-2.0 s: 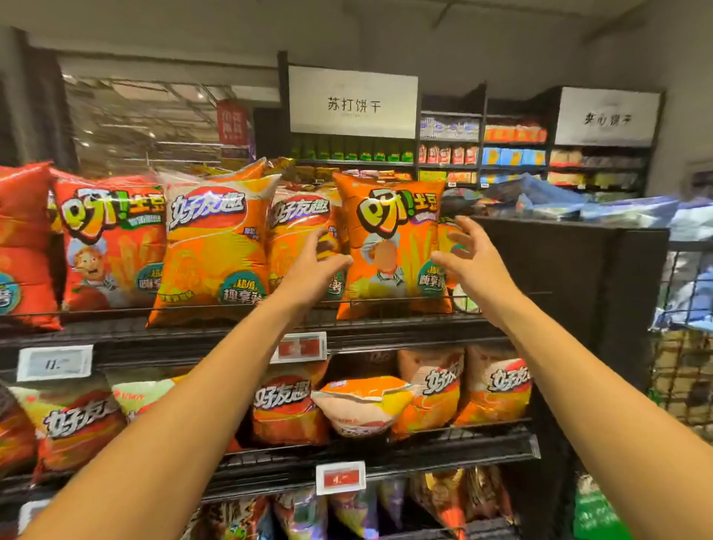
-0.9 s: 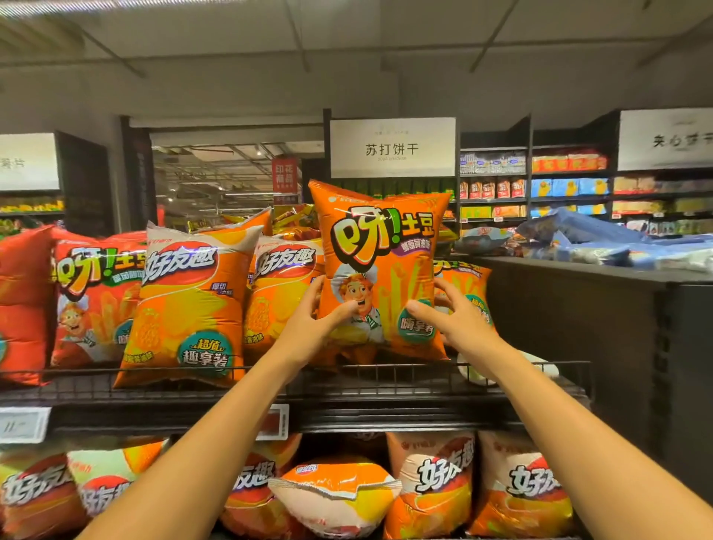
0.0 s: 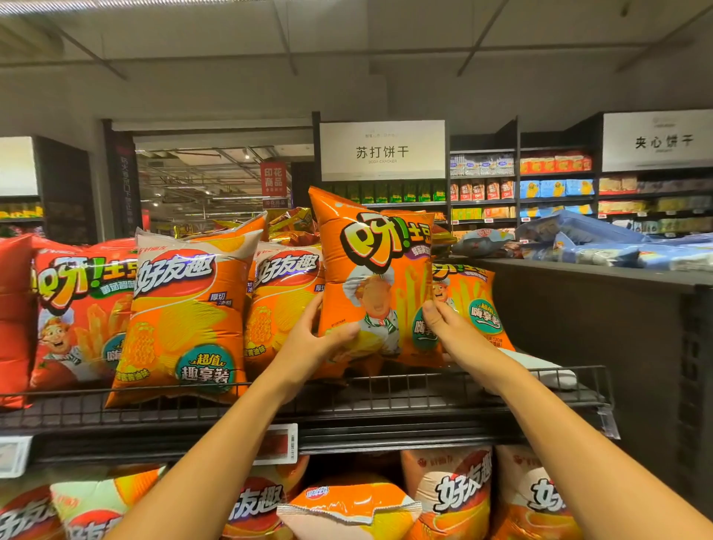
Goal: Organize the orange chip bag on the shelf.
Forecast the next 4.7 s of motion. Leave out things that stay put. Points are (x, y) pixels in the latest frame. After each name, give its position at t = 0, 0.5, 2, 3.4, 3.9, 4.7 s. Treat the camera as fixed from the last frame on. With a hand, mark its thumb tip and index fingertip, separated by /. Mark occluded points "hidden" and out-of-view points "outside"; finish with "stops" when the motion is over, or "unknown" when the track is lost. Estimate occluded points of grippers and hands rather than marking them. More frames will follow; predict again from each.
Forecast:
orange chip bag with cartoon chef: (377, 284) (382, 279) (392, 259) (355, 274) (354, 289) (367, 281)
left hand: (359, 330)/(339, 290) (346, 320)/(339, 283) (354, 302)/(331, 270) (374, 303)/(343, 270) (332, 319)/(349, 292) (324, 307)/(328, 286)
right hand: (427, 299)/(419, 297) (434, 301)/(423, 299) (429, 288)/(434, 264) (379, 290)/(406, 247) (408, 299)/(425, 264) (394, 314)/(406, 278)

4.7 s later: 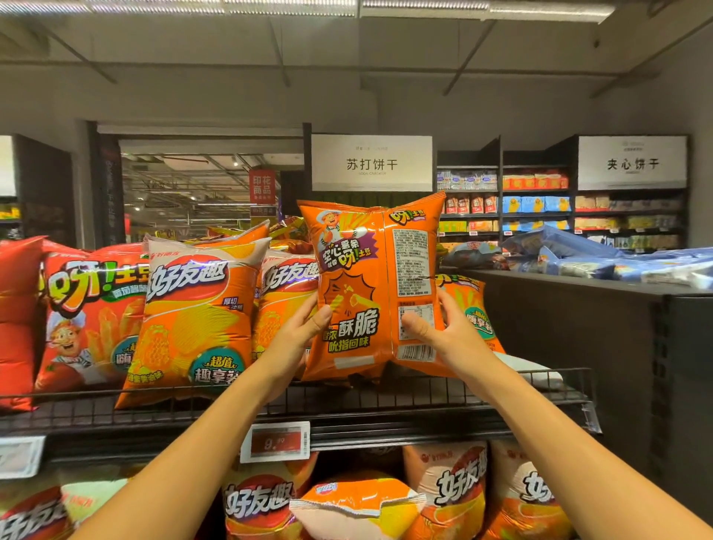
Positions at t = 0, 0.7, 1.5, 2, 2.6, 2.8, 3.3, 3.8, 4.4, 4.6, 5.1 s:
orange chip bag with cartoon chef: (377, 287) (385, 264) (404, 275) (411, 259) (405, 260) (400, 260) (396, 266) (370, 278) (379, 273) (379, 265) (370, 254)
left hand: (339, 311)/(338, 292) (358, 310)/(343, 264) (408, 348)/(348, 262) (405, 351)/(351, 266) (418, 318)/(351, 241) (417, 297)/(349, 244) (410, 280)/(351, 245) (320, 271)/(336, 280) (335, 288)/(349, 291) (328, 279)/(349, 288) (318, 278)/(344, 285)
right hand: (404, 318)/(411, 286) (432, 295)/(433, 278) (450, 280)/(423, 279) (459, 266)/(432, 255) (451, 268)/(419, 278) (443, 275)/(415, 290) (443, 280)/(418, 296) (434, 281)/(410, 293) (429, 270)/(417, 272) (422, 250)/(411, 258) (414, 238)/(409, 245)

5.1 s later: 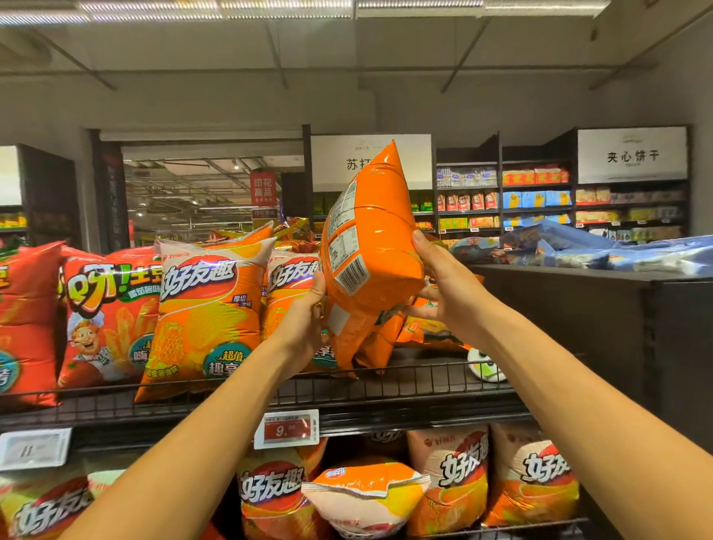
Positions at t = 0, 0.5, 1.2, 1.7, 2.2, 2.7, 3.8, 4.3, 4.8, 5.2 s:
orange chip bag with cartoon chef: (371, 251) (362, 266) (380, 271) (412, 274) (398, 268) (404, 264) (373, 275) (388, 260) (394, 279) (389, 270)
left hand: (323, 274)/(347, 281) (326, 304)/(327, 281) (337, 312)/(329, 262) (384, 315)/(349, 255) (356, 299)/(343, 262) (393, 273)/(371, 249) (351, 290)/(350, 270) (348, 301)/(339, 274) (351, 339)/(340, 281) (356, 334)/(340, 284)
right hand: (412, 234)/(408, 241) (400, 302)/(392, 268) (427, 317)/(400, 278) (461, 283)/(426, 284) (452, 274)/(420, 267) (428, 266)/(441, 238) (426, 288)/(408, 271) (415, 290)/(427, 260) (417, 337)/(417, 296) (414, 326)/(419, 282)

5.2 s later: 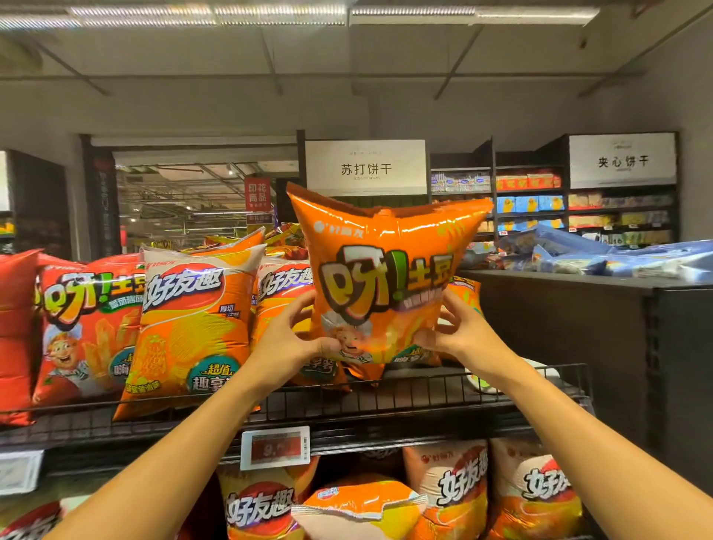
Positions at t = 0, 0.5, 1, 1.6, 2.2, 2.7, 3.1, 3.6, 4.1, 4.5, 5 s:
orange chip bag with cartoon chef: (382, 278) (379, 285) (388, 288) (398, 284) (391, 285) (409, 279) (411, 279) (390, 284) (387, 263) (363, 246) (369, 258)
left hand: (348, 346)/(332, 292) (342, 316)/(335, 297) (330, 283)/(355, 295) (339, 268)/(354, 289) (346, 272)/(349, 286) (389, 276)/(363, 261) (399, 281)/(369, 259) (365, 292)/(364, 289) (332, 287)/(349, 281) (318, 287)/(338, 283) (307, 290)/(326, 283)
right hand: (409, 337)/(414, 291) (424, 298)/(409, 285) (443, 275)/(417, 283) (461, 261)/(429, 281) (458, 280)/(425, 304) (453, 297)/(423, 303) (453, 294)/(425, 303) (456, 290)/(437, 293) (450, 277)/(420, 271) (411, 275)/(416, 239) (426, 283)/(414, 262)

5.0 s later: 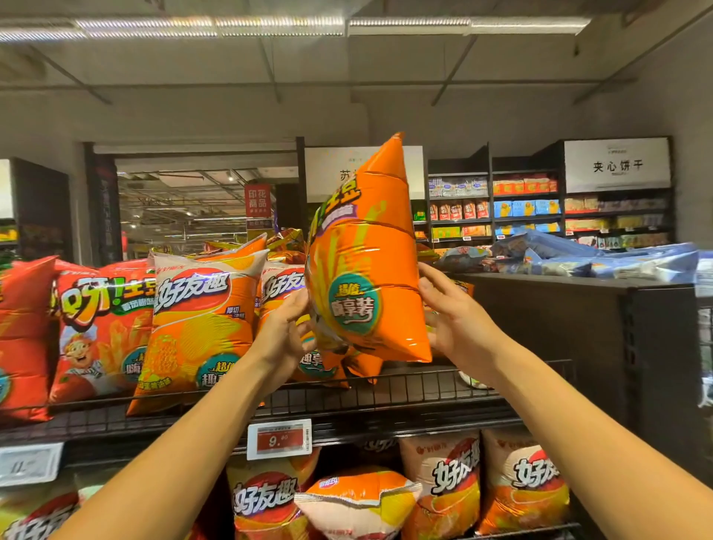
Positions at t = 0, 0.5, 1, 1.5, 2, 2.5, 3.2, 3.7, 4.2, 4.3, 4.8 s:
orange chip bag with cartoon chef: (365, 262) (362, 280) (372, 275) (379, 290) (380, 288) (382, 292) (383, 295) (389, 274) (391, 314) stops
left hand: (309, 292)/(326, 286) (314, 298)/(323, 292) (337, 331)/(322, 277) (345, 351)/(329, 292) (349, 353)/(333, 288) (349, 325)/(336, 283) (354, 318)/(341, 285) (364, 307)/(345, 272) (368, 345)/(360, 314) (369, 344)/(357, 316) (353, 335)/(333, 311)
right hand: (417, 284)/(407, 265) (420, 292)/(406, 284) (404, 313)/(400, 286) (404, 346)/(406, 294) (408, 346)/(409, 300) (430, 312)/(411, 303) (431, 302)/(415, 297) (431, 300)/(427, 283) (425, 332)/(434, 305) (425, 332)/(435, 304) (426, 314)/(441, 283)

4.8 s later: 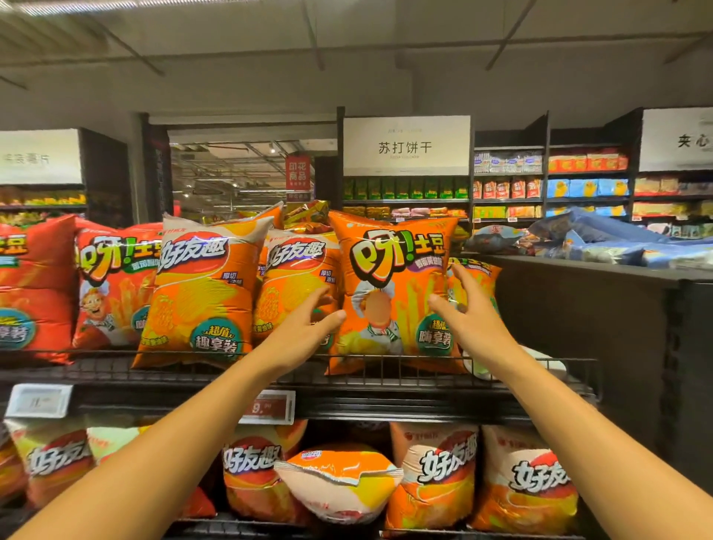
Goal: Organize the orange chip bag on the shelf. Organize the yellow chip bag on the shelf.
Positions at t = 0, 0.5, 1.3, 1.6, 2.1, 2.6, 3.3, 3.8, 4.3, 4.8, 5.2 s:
yellow-orange chip bag with white top: (204, 289) (204, 289) (190, 292) (189, 275) (174, 262) (184, 260) (189, 264) (180, 261) (183, 263) (137, 228) (129, 231)
left hand: (345, 310)/(332, 283) (218, 296)/(222, 274) (148, 320)/(165, 324) (150, 324)/(178, 300) (142, 329)/(171, 281) (130, 331)/(168, 291) (121, 331)/(168, 294) (100, 317)/(160, 288) (135, 318)/(165, 291) (86, 268)/(149, 245) (93, 279)/(156, 268)
right hand: (428, 294)/(451, 261) (319, 276)/(326, 242) (198, 296)/(250, 284) (197, 302)/(235, 271) (166, 295)/(225, 265) (190, 323)/(222, 281) (217, 306)/(230, 294) (201, 304)/(232, 295) (182, 301)/(227, 279) (160, 255)/(191, 232) (124, 266)/(168, 221)

